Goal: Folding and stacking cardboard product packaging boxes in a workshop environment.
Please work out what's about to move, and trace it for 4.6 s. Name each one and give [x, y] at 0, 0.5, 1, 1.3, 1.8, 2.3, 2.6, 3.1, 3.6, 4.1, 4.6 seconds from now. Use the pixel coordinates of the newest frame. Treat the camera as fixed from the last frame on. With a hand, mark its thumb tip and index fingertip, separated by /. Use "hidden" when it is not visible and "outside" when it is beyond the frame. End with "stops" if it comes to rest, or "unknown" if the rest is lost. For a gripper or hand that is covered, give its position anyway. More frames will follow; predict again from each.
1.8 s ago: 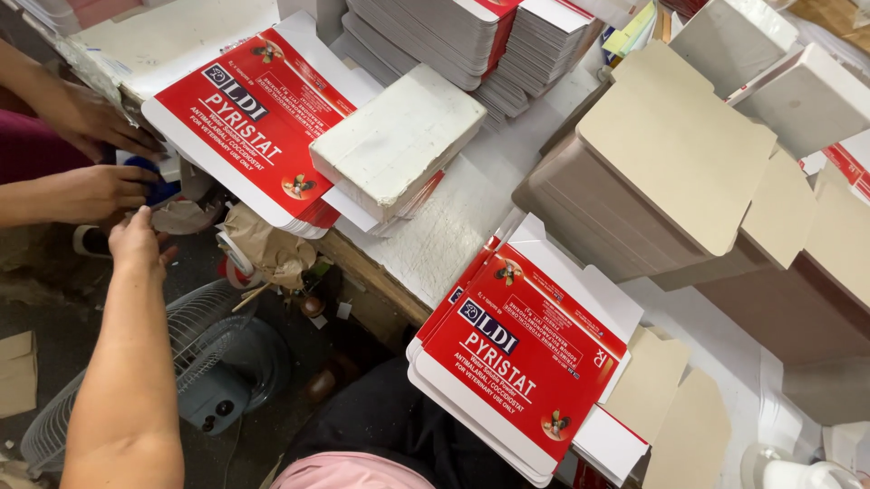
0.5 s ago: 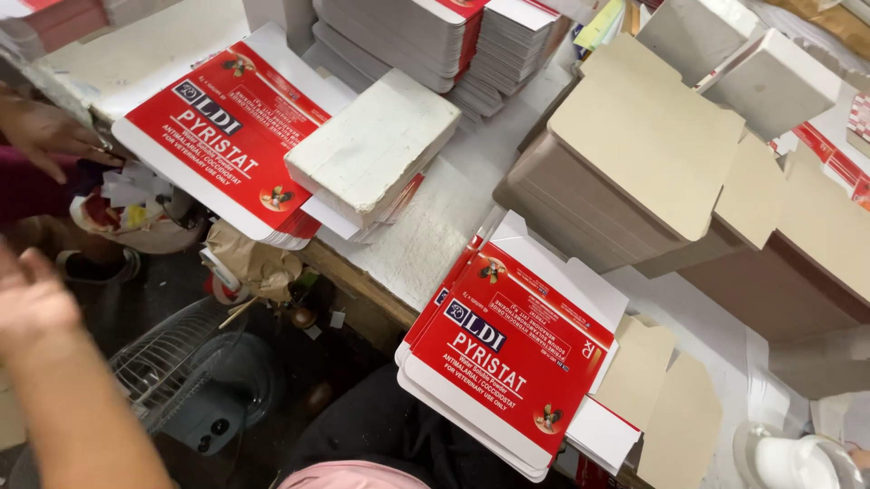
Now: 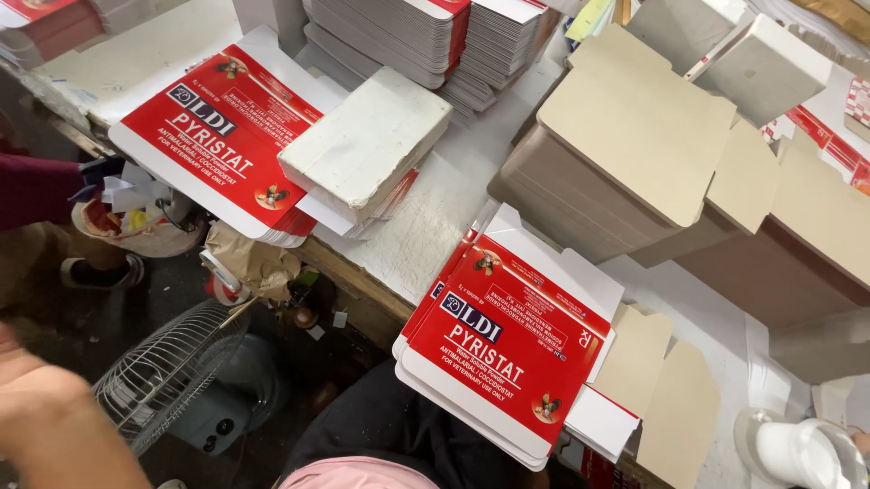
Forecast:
red and white Pyristat carton blank: [537, 345] [537, 345] [537, 345] [524, 350] [512, 346] [512, 340] [528, 340] [507, 352] [511, 341] [493, 344] [489, 340]
left hand: outside [437, 293]/[447, 262] [496, 350]/[509, 301] [505, 357]/[519, 303] [507, 348]/[519, 295] [539, 372]/[555, 325] [628, 420]/[642, 385] [471, 419]/[512, 341] [474, 412]/[508, 338] [464, 414]/[502, 344] [463, 407]/[498, 345]

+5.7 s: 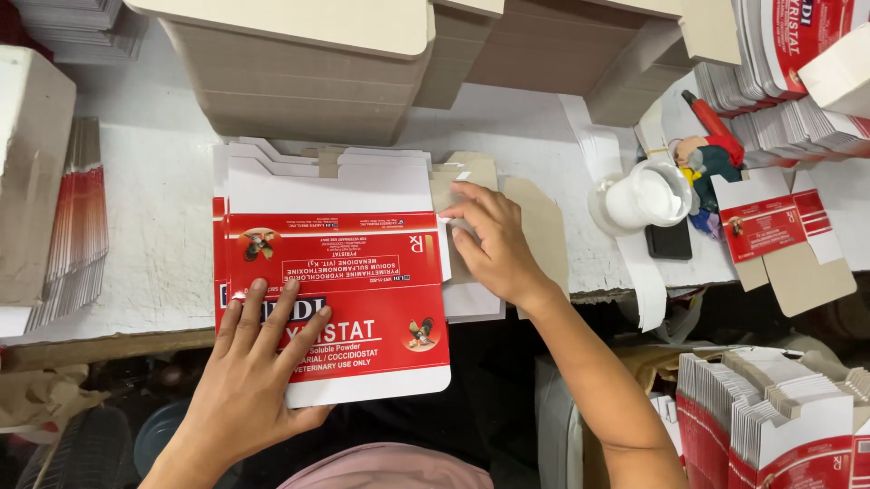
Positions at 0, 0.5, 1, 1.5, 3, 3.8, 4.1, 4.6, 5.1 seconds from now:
red and white Pyristat carton blank: [367, 281] [367, 278] [369, 279] [374, 283] [350, 290] [357, 277] [353, 273] [348, 275] [352, 280]
red and white Pyristat carton blank: [465, 7] [465, 7] [465, 7] [465, 7] [465, 7] outside outside outside outside
left hand: [332, 392]/[322, 311] [333, 391]/[323, 311] [338, 393]/[323, 310] [337, 394]/[323, 310] [333, 293]/[318, 251] [449, 288]/[440, 230] [445, 289]/[436, 232] [441, 295]/[432, 240] [442, 297]/[434, 242]
right hand: [458, 234]/[447, 221] [458, 233]/[446, 227] [468, 285]/[452, 278] [465, 241]/[444, 224] [454, 260]/[470, 209] [432, 45]/outside [455, 29]/outside [465, 28]/outside [462, 56]/outside

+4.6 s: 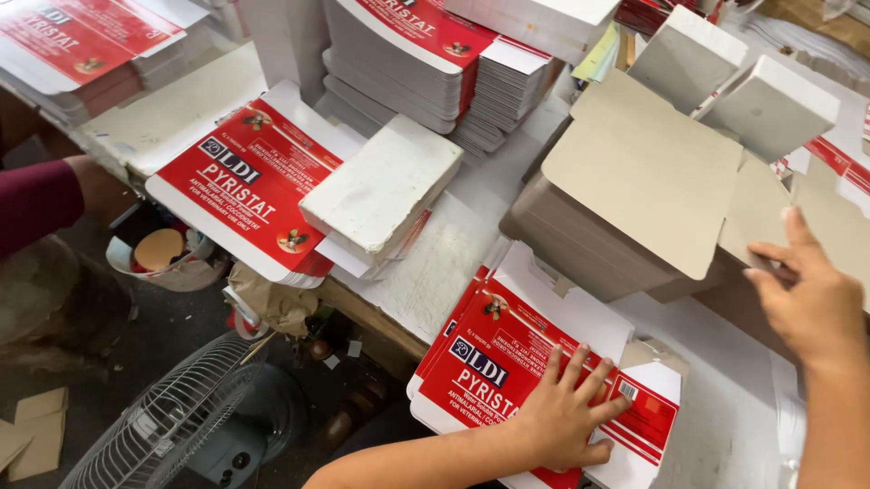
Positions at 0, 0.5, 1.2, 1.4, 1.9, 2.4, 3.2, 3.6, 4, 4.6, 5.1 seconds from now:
red and white Pyristat carton blank: [544, 374] [544, 379] [557, 453] [553, 443] [553, 443] hidden hidden hidden hidden hidden hidden
red and white Pyristat carton blank: [761, 217] [753, 231] [563, 376] [568, 378] [627, 428] [581, 385] [569, 382] stops
left hand: [608, 446]/[626, 396] [608, 448]/[627, 399] [452, 422]/[459, 390] [444, 389]/[451, 361] [556, 402]/[569, 382] [509, 358]/[521, 313] [499, 360]/[507, 307] [484, 463]/[526, 370] [484, 454]/[522, 371] stops
right hand: [755, 267]/[787, 210] [763, 291]/[828, 257] [636, 431]/[685, 396] [628, 425]/[691, 396] [693, 444]/[765, 423] [668, 429]/[721, 393] [649, 415]/[694, 379] [649, 419]/[701, 382] [655, 421]/[650, 392] [654, 421]/[639, 395] outside/[763, 463]

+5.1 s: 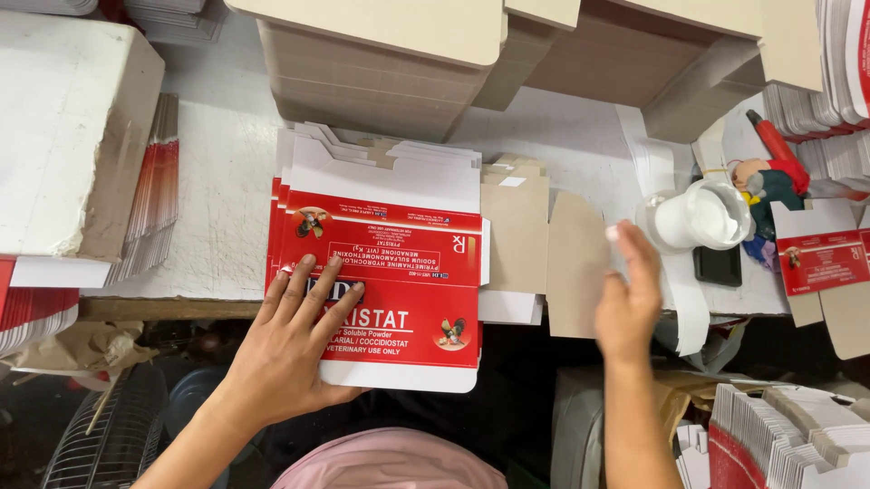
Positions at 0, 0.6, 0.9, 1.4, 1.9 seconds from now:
left hand: [365, 383]/[356, 284] [367, 390]/[354, 286] [369, 395]/[354, 287] [484, 302]/[488, 245] [488, 301]/[493, 243]
right hand: [605, 276]/[604, 237] [498, 273]/[520, 224] [500, 269]/[523, 219] [492, 271]/[524, 211] [548, 25]/outside

